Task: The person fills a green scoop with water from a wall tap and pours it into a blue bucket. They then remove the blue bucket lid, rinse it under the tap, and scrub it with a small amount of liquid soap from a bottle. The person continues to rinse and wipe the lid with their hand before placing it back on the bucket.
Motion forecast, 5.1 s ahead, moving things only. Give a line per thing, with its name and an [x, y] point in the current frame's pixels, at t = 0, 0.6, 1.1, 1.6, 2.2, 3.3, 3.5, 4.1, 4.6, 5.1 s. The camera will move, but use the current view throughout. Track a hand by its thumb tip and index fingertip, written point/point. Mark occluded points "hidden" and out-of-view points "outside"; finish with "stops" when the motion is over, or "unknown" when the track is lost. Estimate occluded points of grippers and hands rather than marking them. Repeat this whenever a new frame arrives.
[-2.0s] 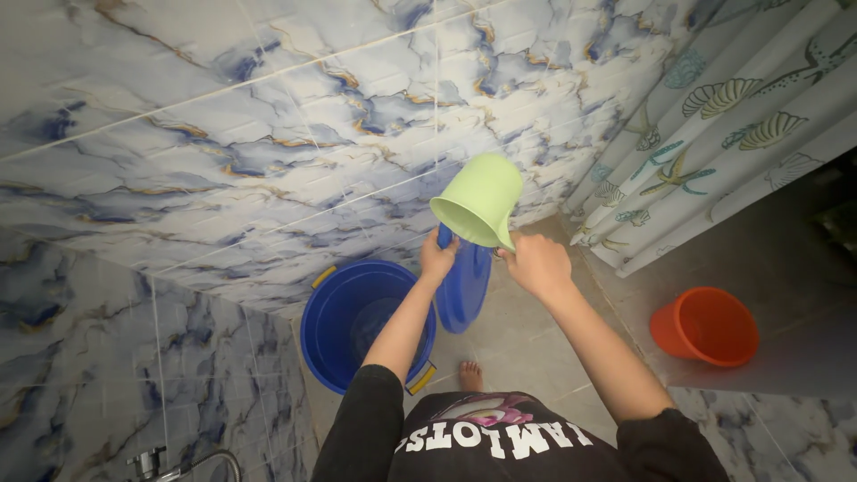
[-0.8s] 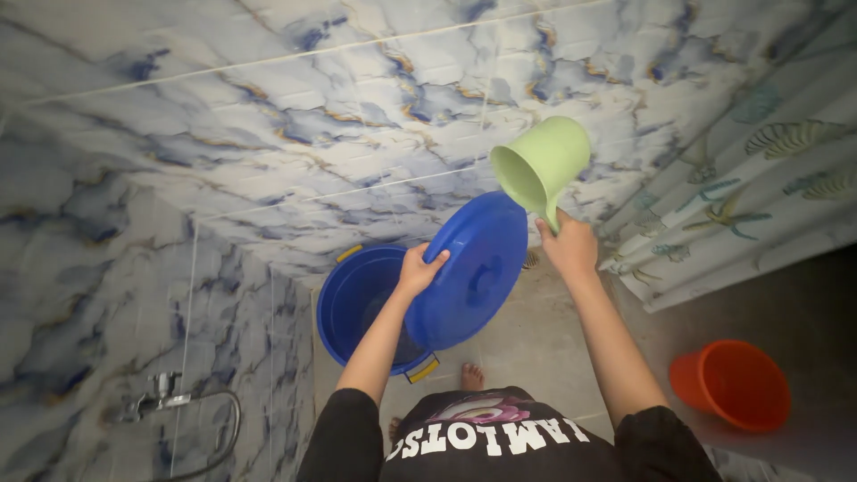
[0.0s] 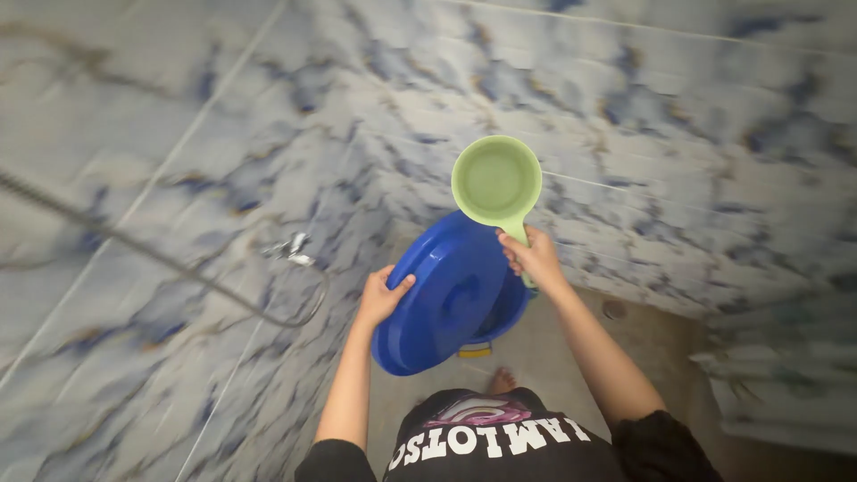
green plastic scoop: [497, 185] [315, 185] [273, 181] [274, 171] [315, 176] [336, 266] [347, 253] [352, 205] [384, 206] [419, 195]
blue bucket lid: [442, 293] [345, 339] [345, 329] [365, 310] [360, 297] [363, 315] [362, 314] [361, 305] [366, 287] [369, 269]
left hand: [413, 278]/[410, 274] [324, 331]/[321, 325] [319, 321]/[318, 315] [331, 304]/[332, 299] [322, 296]/[322, 292] [317, 307]/[319, 309] [315, 307]/[316, 307] [313, 307]/[314, 304] [326, 289]/[331, 291] [328, 267]/[331, 272]
right hand: [501, 238]/[499, 238] [307, 253]/[326, 240] [273, 254]/[281, 232] [280, 244]/[281, 221] [328, 225]/[336, 217] [369, 282]/[378, 295] [375, 272]/[386, 276] [384, 252]/[382, 232] [407, 235]/[411, 226] [442, 224]/[448, 218]

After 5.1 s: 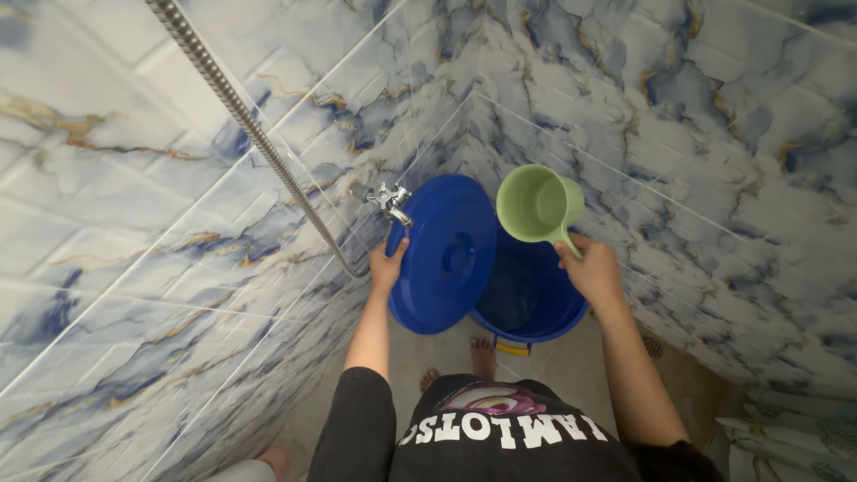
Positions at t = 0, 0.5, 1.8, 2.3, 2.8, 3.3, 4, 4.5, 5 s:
green plastic scoop: [540, 205] [540, 210] [473, 221] [476, 225] [440, 244] [430, 244] [470, 219] [459, 211] [491, 205]
blue bucket lid: [443, 254] [445, 253] [416, 287] [401, 285] [396, 310] [391, 312] [431, 294] [450, 275] [447, 276]
left hand: [406, 239]/[405, 244] [403, 239]/[398, 249] [365, 289]/[367, 296] [369, 291]/[365, 299] [377, 306]/[370, 318] [372, 309]/[365, 320] [362, 301]/[373, 309] [368, 297]/[384, 297] [366, 299]/[384, 300]
right hand: [557, 243]/[560, 237] [560, 246]/[562, 240] [499, 253]/[503, 244] [502, 256]/[506, 250] [471, 270]/[472, 266] [461, 270]/[464, 267] [492, 269]/[501, 248] [493, 273]/[495, 253] [515, 267]/[521, 247]

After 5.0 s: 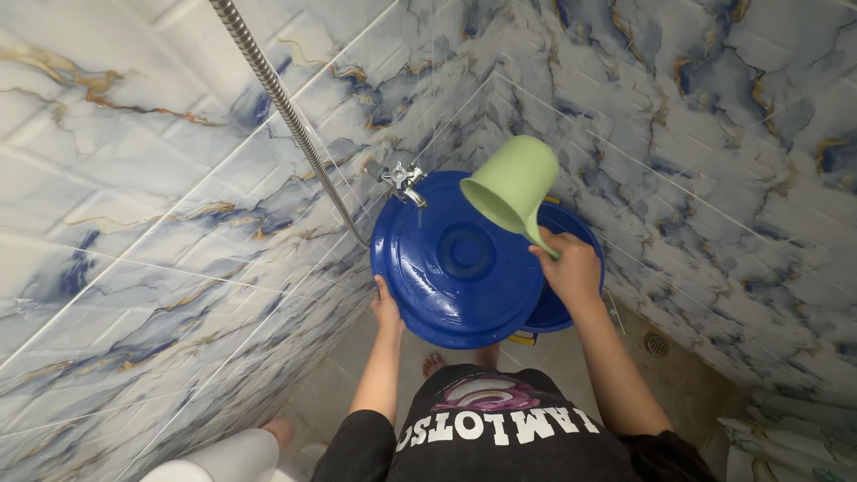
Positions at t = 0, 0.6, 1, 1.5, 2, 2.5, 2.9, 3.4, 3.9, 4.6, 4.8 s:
green plastic scoop: [512, 186] [539, 200] [529, 199] [520, 186] [530, 185] [536, 194] [532, 193] [512, 184] [501, 185] [456, 220] [437, 246]
blue bucket lid: [458, 258] [449, 271] [446, 286] [427, 283] [415, 280] [430, 274] [427, 275] [433, 268] [433, 269] [428, 280] [431, 288]
left hand: [376, 275]/[393, 278] [379, 292]/[393, 293] [382, 330]/[403, 330] [378, 342]/[402, 335] [375, 345]/[391, 327] [385, 338]/[404, 323] [384, 335]/[402, 321] [387, 318]/[403, 304] [389, 316]/[405, 302] [402, 303]/[418, 293] [407, 300]/[420, 289]
right hand: [531, 249]/[538, 229] [551, 253]/[561, 233] [546, 250]/[556, 231] [541, 231]/[551, 211] [551, 222]/[558, 204] [557, 226]/[563, 211] [553, 224]/[560, 209] [549, 216]/[552, 203] [551, 219]/[544, 214] [509, 239]/[499, 259] [493, 253]/[491, 287]

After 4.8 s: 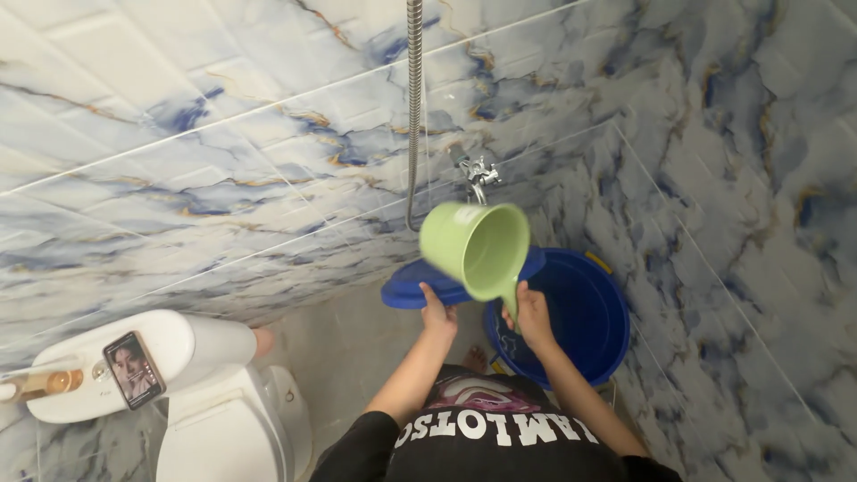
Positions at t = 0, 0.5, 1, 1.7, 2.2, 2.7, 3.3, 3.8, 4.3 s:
green plastic scoop: [475, 249] [432, 276] [577, 209] [585, 258] [561, 234] [557, 232] [564, 229] [514, 243] [423, 295]
blue bucket lid: [447, 284] [488, 268] [459, 273] [470, 280] [469, 269] [482, 255] [469, 269] [550, 275] [522, 280]
left hand: [421, 282]/[436, 280] [439, 276]/[448, 270] [428, 289]/[434, 285] [440, 285]/[447, 282] [439, 278]/[448, 280] [514, 283]/[497, 273] [534, 269]/[521, 247] [494, 288]/[468, 260] [410, 363]/[387, 342]
right hand: [524, 281]/[504, 310] [486, 286]/[478, 314] [538, 276]/[539, 277] [510, 286]/[530, 288] [491, 278]/[510, 276] [494, 274]/[503, 269] [490, 288]/[500, 282] [498, 283]/[510, 276] [486, 283]/[509, 260]

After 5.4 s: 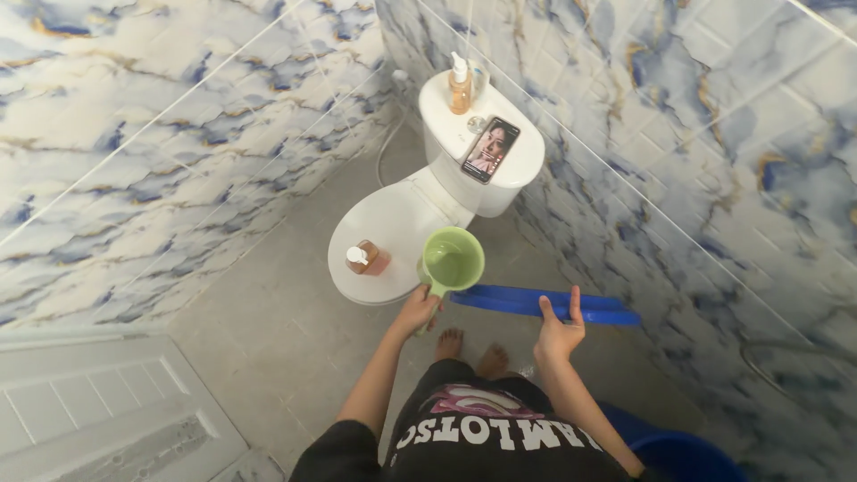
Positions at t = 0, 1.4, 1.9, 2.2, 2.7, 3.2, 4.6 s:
green plastic scoop: [453, 261] [393, 219] [404, 213] stops
blue bucket lid: [542, 305] [538, 260] [559, 280] [603, 316] [717, 435] [766, 481] [760, 419]
left hand: [436, 299]/[437, 293] [404, 239]/[382, 233] [440, 266]/[429, 246] [525, 282]/[517, 281] [609, 351]/[589, 352] [662, 382]/[645, 389] [685, 335]/[656, 335]
right hand: [543, 300]/[576, 285] [537, 263]/[566, 250] [563, 284]/[608, 283] [631, 354]/[669, 378] outside outside outside

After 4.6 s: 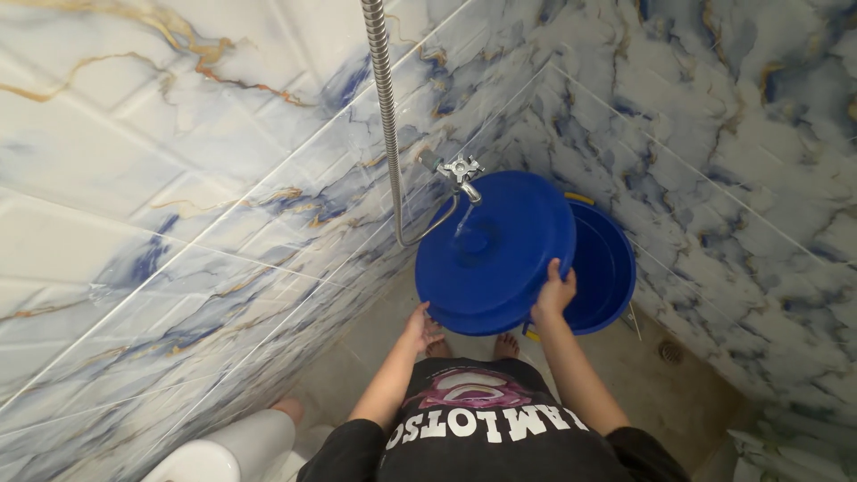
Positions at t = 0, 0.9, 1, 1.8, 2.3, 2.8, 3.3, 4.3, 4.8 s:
blue bucket lid: [495, 252] [544, 247] [539, 249] [501, 269] [487, 276] [494, 270] [494, 272] [505, 274] [502, 274]
left hand: [431, 295]/[434, 302] [452, 280]/[464, 282] [445, 281]/[456, 283] [426, 300]/[434, 305] [423, 320]/[439, 316] [422, 325]/[440, 312] [419, 323]/[439, 309] [426, 314]/[449, 305] [423, 314]/[448, 298]
right hand: [555, 258]/[556, 258] [635, 274]/[619, 267] [630, 269]/[613, 264] [578, 227]/[571, 232] [514, 210]/[500, 215] [467, 205]/[457, 224] [491, 249]/[493, 216] [478, 218]/[484, 188] [473, 272]/[456, 245]

